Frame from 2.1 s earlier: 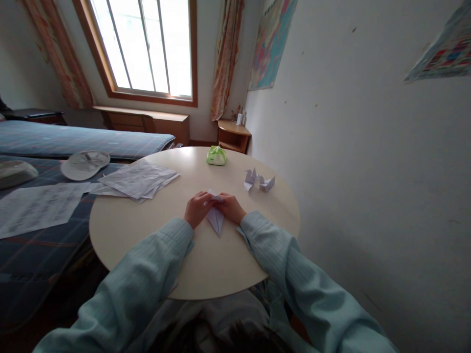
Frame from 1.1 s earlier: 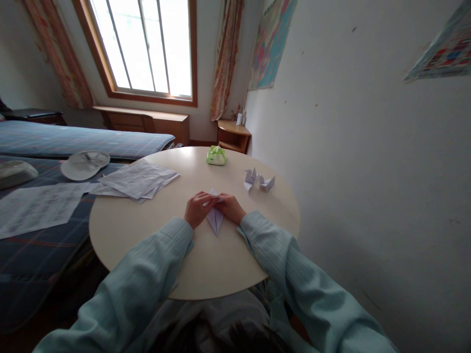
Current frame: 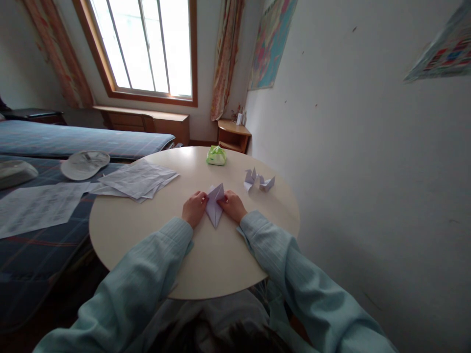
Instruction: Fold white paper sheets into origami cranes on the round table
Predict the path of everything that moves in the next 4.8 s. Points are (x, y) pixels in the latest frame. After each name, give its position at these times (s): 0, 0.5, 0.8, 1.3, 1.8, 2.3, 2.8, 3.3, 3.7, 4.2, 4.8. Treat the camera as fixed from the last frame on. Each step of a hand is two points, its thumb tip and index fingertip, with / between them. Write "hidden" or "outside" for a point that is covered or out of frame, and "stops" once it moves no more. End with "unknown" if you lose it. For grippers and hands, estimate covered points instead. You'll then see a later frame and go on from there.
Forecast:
folded white origami paper: (215, 205) (216, 205) (216, 203) (215, 198) (214, 198) (215, 200) (214, 202) (214, 202) (215, 202) (216, 201) (212, 186)
left hand: (208, 199)/(209, 201) (208, 197)/(211, 197) (208, 197)/(212, 196) (208, 197)/(208, 188) (207, 197)/(208, 190) (207, 197)/(207, 192) (207, 198)/(212, 195) (210, 200)/(214, 195) (210, 199)/(214, 194) (201, 201)/(215, 193) (203, 190)/(205, 192)
right hand: (219, 201)/(219, 201) (223, 196)/(221, 198) (222, 196)/(222, 197) (222, 194)/(223, 196) (222, 193)/(222, 196) (222, 193)/(225, 192) (220, 196)/(219, 196) (219, 197)/(218, 196) (220, 196)/(218, 196) (222, 194)/(219, 194) (227, 193)/(223, 188)

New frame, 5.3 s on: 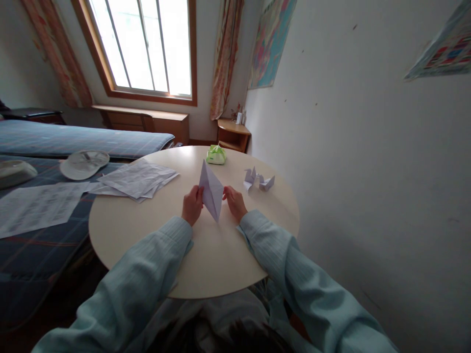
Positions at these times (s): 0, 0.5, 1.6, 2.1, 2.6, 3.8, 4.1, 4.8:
folded white origami paper: (211, 192) (213, 202) (215, 195) (208, 199) (212, 200) stops
left hand: (203, 188)/(202, 197) (207, 192)/(206, 190) (215, 206)/(219, 202) (210, 211)/(223, 209) (217, 207)/(219, 205) (209, 202)/(215, 203) stops
right hand: (225, 187)/(220, 194) (221, 193)/(218, 189) (222, 200)/(217, 201) (220, 201)/(215, 200) stops

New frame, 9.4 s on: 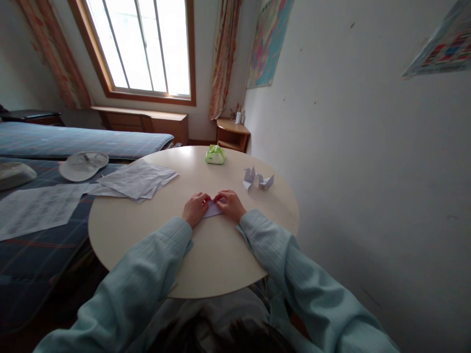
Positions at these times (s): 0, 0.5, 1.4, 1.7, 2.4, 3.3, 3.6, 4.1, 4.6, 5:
right hand: (217, 202)/(214, 201) (218, 203)/(213, 203) (216, 205)/(212, 203) (216, 205)/(212, 204) (212, 207)/(211, 205) (208, 210)/(211, 208) (210, 207)/(211, 208) (211, 204)/(210, 205) (214, 203)/(210, 204) (215, 202)/(210, 204)

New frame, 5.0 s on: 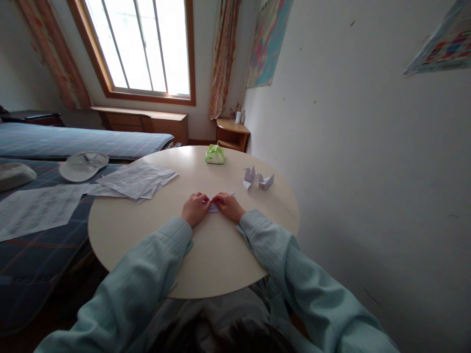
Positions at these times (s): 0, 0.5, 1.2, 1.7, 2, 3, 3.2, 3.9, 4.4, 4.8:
folded white origami paper: (213, 207) (213, 207) (212, 205) (212, 204) (211, 204) (213, 205) (213, 205) (214, 201) (214, 196) (211, 191)
left hand: (210, 201)/(209, 204) (209, 201)/(209, 204) (211, 204)/(210, 203) (211, 205)/(210, 203) (211, 208)/(212, 202) (211, 204)/(213, 201) (210, 204)/(213, 202) (208, 199)/(209, 201) (205, 196)/(207, 199) (202, 192)/(203, 194)
right hand: (215, 202)/(210, 204) (215, 203)/(212, 203) (214, 205)/(211, 204) (212, 206)/(211, 204) (212, 206)/(211, 203) (217, 204)/(212, 201) (215, 203)/(212, 202) (222, 197)/(221, 189) (223, 195)/(233, 184) (224, 195)/(229, 185)

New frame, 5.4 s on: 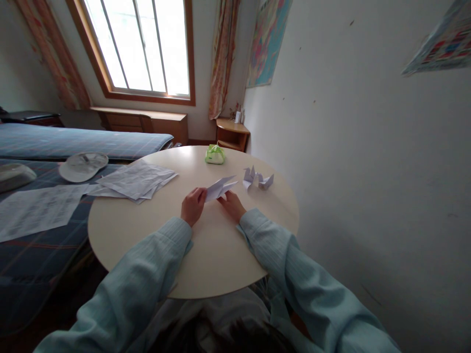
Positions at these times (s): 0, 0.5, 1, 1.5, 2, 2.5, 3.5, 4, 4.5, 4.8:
folded white origami paper: (217, 189) (218, 187) (213, 195) (215, 198) (216, 199) (213, 200) (211, 200) (207, 199) stops
left hand: (205, 191)/(208, 192) (209, 194)/(212, 193) (215, 197)/(216, 196) (212, 200)/(214, 200) (211, 194)/(214, 197) (214, 200)/(212, 198) (213, 199)/(212, 198) stops

